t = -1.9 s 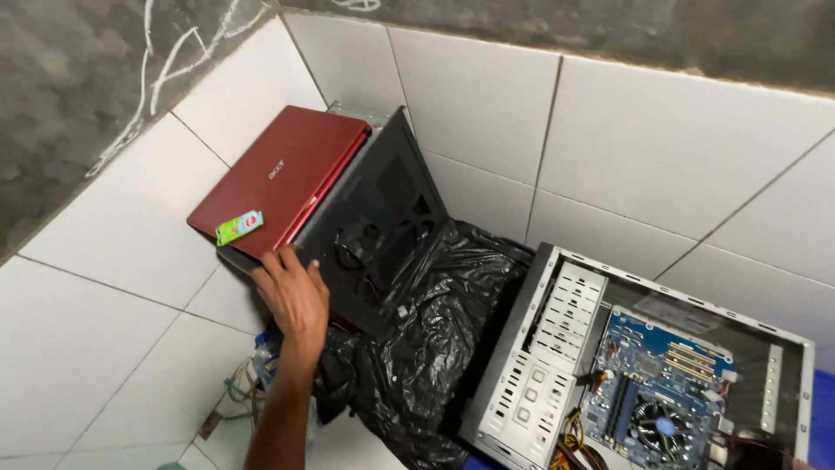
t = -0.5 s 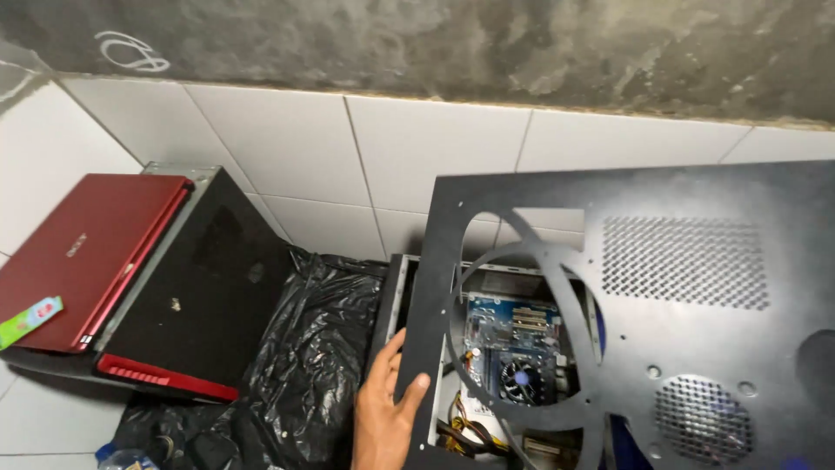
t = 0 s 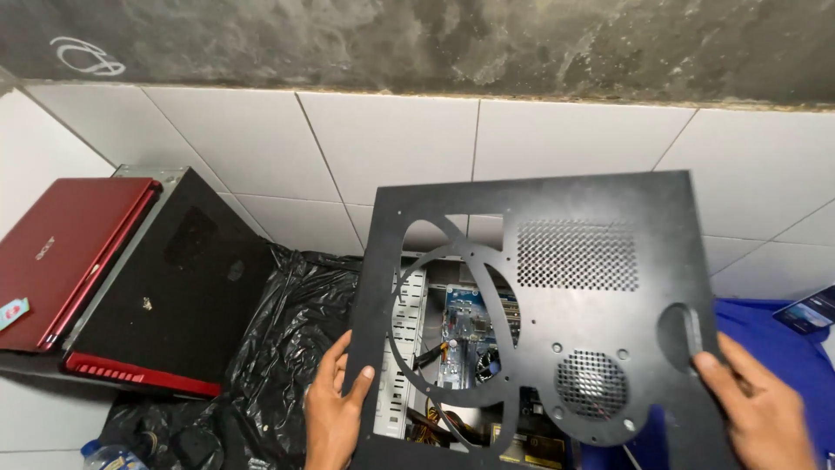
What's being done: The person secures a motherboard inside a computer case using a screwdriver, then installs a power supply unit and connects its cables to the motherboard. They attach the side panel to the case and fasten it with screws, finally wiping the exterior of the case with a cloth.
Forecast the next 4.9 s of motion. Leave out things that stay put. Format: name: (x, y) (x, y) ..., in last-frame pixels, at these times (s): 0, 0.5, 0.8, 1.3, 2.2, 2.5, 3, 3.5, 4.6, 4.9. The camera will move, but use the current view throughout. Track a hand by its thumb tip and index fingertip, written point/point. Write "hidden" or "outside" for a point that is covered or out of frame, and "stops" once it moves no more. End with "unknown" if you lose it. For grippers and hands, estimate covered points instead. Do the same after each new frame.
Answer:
black vented case side panel: (528, 320) (536, 304) (516, 298) (494, 344) (472, 352) (472, 351) (471, 342) (465, 350) (482, 340) (482, 340)
left hand: (371, 367)/(351, 333) (355, 358)/(330, 315) (325, 353)/(305, 310) (382, 371)/(363, 341) (374, 378)/(355, 349) (370, 381)/(354, 353) (383, 361)/(354, 338) (376, 365)/(351, 343) outside (587, 451)/(572, 432)
right hand: (700, 360)/(707, 330) (702, 338)/(702, 304) (710, 341)/(709, 306) (610, 360)/(614, 340) (572, 367)/(582, 350) (568, 367)/(579, 346) (568, 368)/(579, 341) (569, 325)/(583, 312) (646, 432)/(644, 429) (641, 438)/(636, 430)

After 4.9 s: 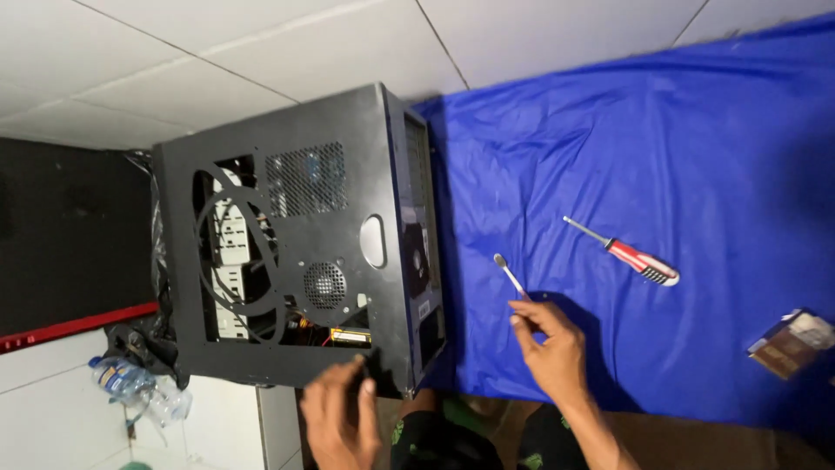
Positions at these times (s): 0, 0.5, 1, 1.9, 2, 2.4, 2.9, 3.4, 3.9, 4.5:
black vented case side panel: (278, 248) (287, 237) (293, 226) stops
small metal screw: hidden (427, 368) (425, 326) (426, 325) (426, 325) (426, 324) (420, 325) (423, 319) (421, 322) hidden
left hand: (370, 384)/(361, 359) (380, 353)/(367, 334) (363, 339)/(364, 332) (348, 333)/(331, 354) (348, 328)/(324, 359) (343, 330)/(318, 361) (340, 337)/(315, 370) (343, 337)/(316, 367) (344, 332)/(319, 365) (345, 331)/(325, 363)
right hand: (517, 318)/(511, 308) (430, 367)/(428, 361) (429, 329)/(430, 326) (448, 335)/(447, 332) (451, 336)/(450, 332) (427, 327)/(432, 323) (420, 327)/(426, 322) (427, 319)/(428, 316) (425, 322)/(427, 319) (508, 333)/(504, 326)

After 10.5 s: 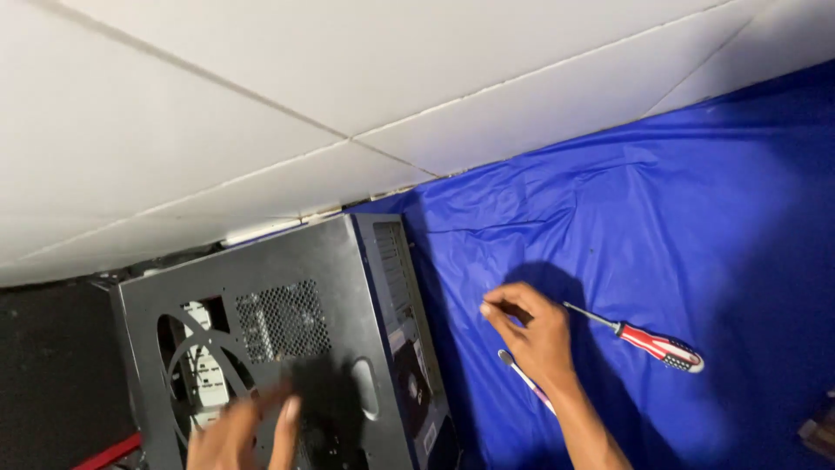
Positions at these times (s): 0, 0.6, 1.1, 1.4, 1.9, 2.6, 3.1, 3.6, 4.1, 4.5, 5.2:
stars-and-stripes screwdriver: (635, 336) (635, 336) (635, 336) (635, 336) (635, 336) (635, 336) (635, 336) (635, 336) (635, 336) (531, 288) (435, 248)
small metal screw: (483, 303) (376, 261) (368, 257) (367, 253) (368, 256) (365, 254) (365, 255) (361, 255) hidden hidden (359, 259)
left hand: (306, 372)/(295, 351) (376, 276)/(331, 211) (375, 272)/(329, 210) (374, 271)/(329, 209) (373, 271)/(329, 208) (373, 268)/(328, 208) (373, 268)/(329, 209) (373, 279)/(331, 210) (372, 282)/(329, 212) stops
right hand: (483, 309)/(485, 303) (379, 261)/(378, 253) (371, 253)/(368, 253) (372, 252)/(368, 249) (372, 264)/(371, 238) (366, 254)/(370, 251) (370, 254)/(374, 257) (369, 252)/(369, 259) (544, 290)/(548, 274) (552, 303)/(546, 278) (457, 253)/(446, 233)

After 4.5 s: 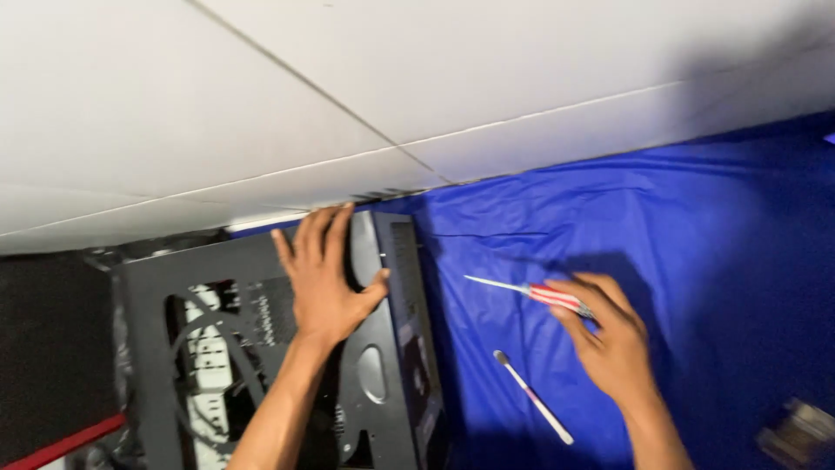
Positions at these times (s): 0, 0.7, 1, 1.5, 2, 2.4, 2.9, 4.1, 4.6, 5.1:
stars-and-stripes screwdriver: (538, 292) (456, 248) (451, 252) (451, 251) (452, 243) (452, 238) (463, 237) stops
left hand: (390, 271)/(351, 207) (385, 274)/(354, 205) (385, 272)/(354, 203) (385, 273)/(354, 204) (384, 272)/(355, 203) (385, 274)/(354, 203) (464, 243)/(472, 222) (461, 246)/(468, 213) (464, 246)/(465, 220) (470, 247)/(463, 217)
right hand: (556, 308)/(552, 284) (476, 254)/(468, 235) (471, 256)/(461, 238) (472, 255)/(464, 236) (477, 247)/(468, 220) (477, 238)/(482, 213) (495, 243)/(491, 211) (489, 221)/(490, 226) (487, 209)/(488, 232) (485, 213)/(492, 238)

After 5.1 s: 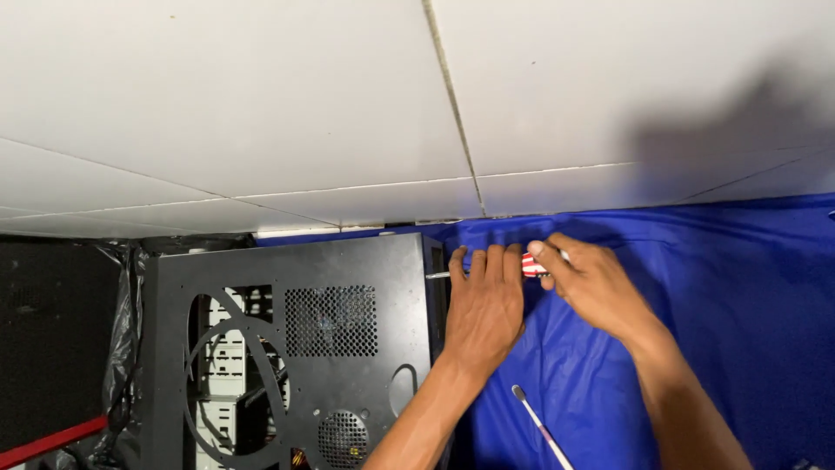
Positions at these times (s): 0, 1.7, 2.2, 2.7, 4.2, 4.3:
black plastic drive bay cover: hidden hidden hidden (175, 453) (164, 466) (169, 469)
left hand: (518, 279)/(514, 250) outside (146, 465)/(190, 435) (206, 432)/(210, 407) (169, 465)/(163, 439) (168, 467)/(160, 441)

